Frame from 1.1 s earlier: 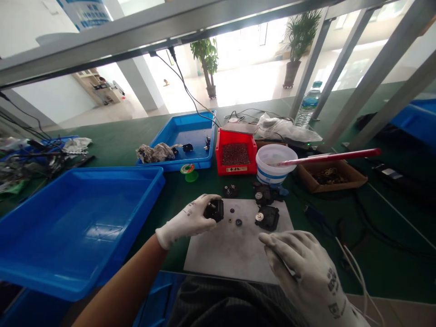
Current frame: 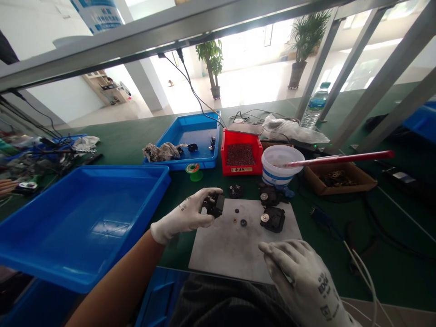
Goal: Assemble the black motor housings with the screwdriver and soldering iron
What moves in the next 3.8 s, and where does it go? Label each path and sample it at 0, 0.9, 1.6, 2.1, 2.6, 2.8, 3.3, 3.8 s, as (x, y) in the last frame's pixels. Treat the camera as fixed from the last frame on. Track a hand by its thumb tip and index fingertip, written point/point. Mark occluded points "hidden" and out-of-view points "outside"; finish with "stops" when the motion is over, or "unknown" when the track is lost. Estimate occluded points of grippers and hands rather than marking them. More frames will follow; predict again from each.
black motor housing: (214, 205) (191, 234) (198, 235) (198, 235) (197, 234) (199, 234) (200, 236) (213, 248)
left hand: (212, 219)/(221, 192) (181, 251)/(193, 214) (189, 250)/(201, 216) (188, 247)/(204, 217) (187, 247)/(203, 216) (188, 248)/(203, 217) (197, 252)/(202, 216) (219, 273)/(209, 227)
right hand: (270, 256)/(260, 247) (255, 260)/(244, 250) (254, 224)/(251, 225) (243, 209)/(242, 212) (240, 210)/(241, 210) (239, 210)/(241, 212) (231, 216)/(228, 217) (227, 241)/(223, 247)

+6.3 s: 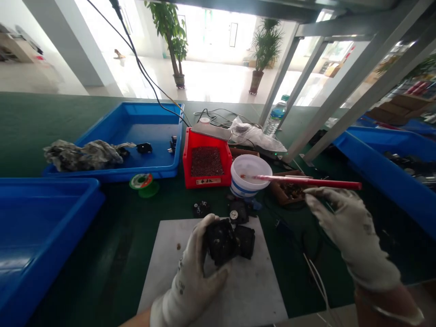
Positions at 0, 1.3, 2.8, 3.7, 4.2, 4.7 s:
black motor housing: (222, 242) (240, 284) (179, 293) (180, 308) (183, 310) (182, 312)
left hand: (222, 256)/(211, 217) (235, 307)/(236, 253) (183, 306)/(168, 270) (185, 320)/(174, 280) (188, 326)/(177, 280) (193, 326)/(176, 279)
right hand: (308, 195)/(304, 197) (254, 275)/(245, 276) (192, 296)/(182, 292) (192, 310)/(184, 308) (192, 311)/(188, 310) (195, 313)/(189, 305)

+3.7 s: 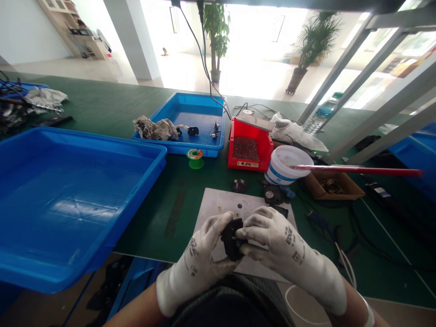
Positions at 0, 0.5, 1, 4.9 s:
right hand: (240, 244)/(236, 239) (240, 245)/(238, 243) (245, 244)/(242, 236) (339, 192)/(342, 190)

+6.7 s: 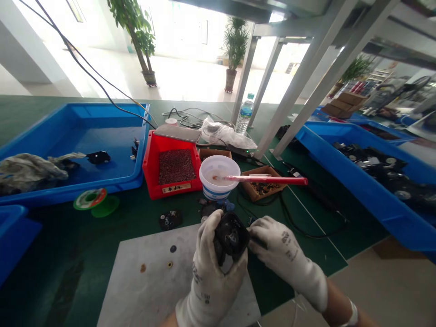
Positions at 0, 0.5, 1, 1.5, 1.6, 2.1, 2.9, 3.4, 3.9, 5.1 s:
black motor housing: (231, 239) (243, 244) (248, 248) (252, 251) (252, 252) (246, 243) (250, 252) (249, 247) (247, 247) (245, 241)
left hand: (235, 243)/(218, 216) (242, 252)/(235, 224) (244, 256)/(240, 226) (247, 259)/(241, 228) (246, 259)/(241, 228) (247, 253)/(235, 222) (244, 259)/(242, 229) (248, 255)/(247, 233) (248, 253)/(247, 236) (246, 257)/(248, 254)
right hand: (248, 236)/(245, 237) (250, 230)/(245, 230) (259, 238)/(251, 240) (261, 182)/(262, 179) (259, 183)/(260, 180) (274, 186)/(268, 185) (251, 239)/(247, 227) (258, 233)/(251, 221) (254, 233)/(252, 219) (255, 229)/(252, 222)

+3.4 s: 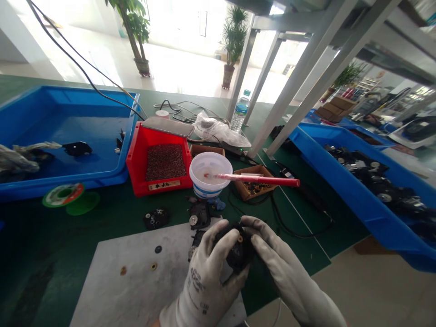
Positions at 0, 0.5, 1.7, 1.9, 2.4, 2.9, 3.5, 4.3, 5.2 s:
black motor housing: (238, 249) (235, 248) (234, 242) (232, 241) (230, 241) (236, 243) (240, 246) (243, 255) (240, 251)
left hand: (236, 257)/(236, 235) (236, 254)/(236, 237) (234, 258)/(236, 255) (232, 256)/(237, 252) (232, 254)/(235, 254) (233, 257)/(236, 250) (235, 259)/(220, 222) (238, 263)/(231, 230) (238, 259)/(235, 234)
right hand: (247, 234)/(241, 221) (243, 234)/(242, 219) (245, 230)/(242, 222) (243, 230)/(241, 222) (256, 201)/(250, 201) unknown

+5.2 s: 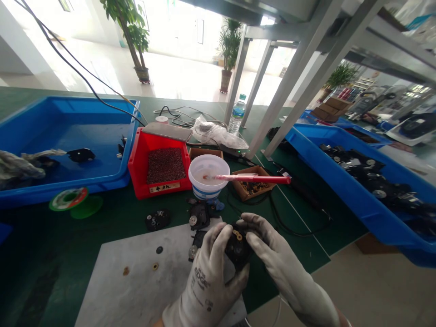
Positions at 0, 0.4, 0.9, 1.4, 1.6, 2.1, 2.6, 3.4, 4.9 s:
black motor housing: (238, 248) (235, 246) (233, 243) (230, 241) (228, 238) (180, 216) (159, 212) (153, 222) (106, 286)
red-handled brush: (248, 178) (248, 178) (248, 178) (248, 178) (248, 178) (250, 162) (270, 185) hidden (239, 187)
small brass link: (238, 235) (237, 235) (238, 233) (235, 229) (235, 228) (189, 203) (165, 202) hidden (114, 277)
left hand: (236, 256)/(233, 232) (235, 256)/(234, 236) (234, 258)/(235, 256) (228, 250)/(236, 247) (227, 248)/(232, 248) (188, 230)/(157, 187) (168, 220)/(144, 190) (163, 221)/(145, 198) (103, 302)/(71, 247)
right hand: (242, 232)/(242, 218) (243, 229)/(239, 221) (246, 226)/(238, 228) (241, 223)/(234, 229) (241, 221)/(236, 226) (225, 158)/(222, 162) (262, 172)/(251, 178) unknown

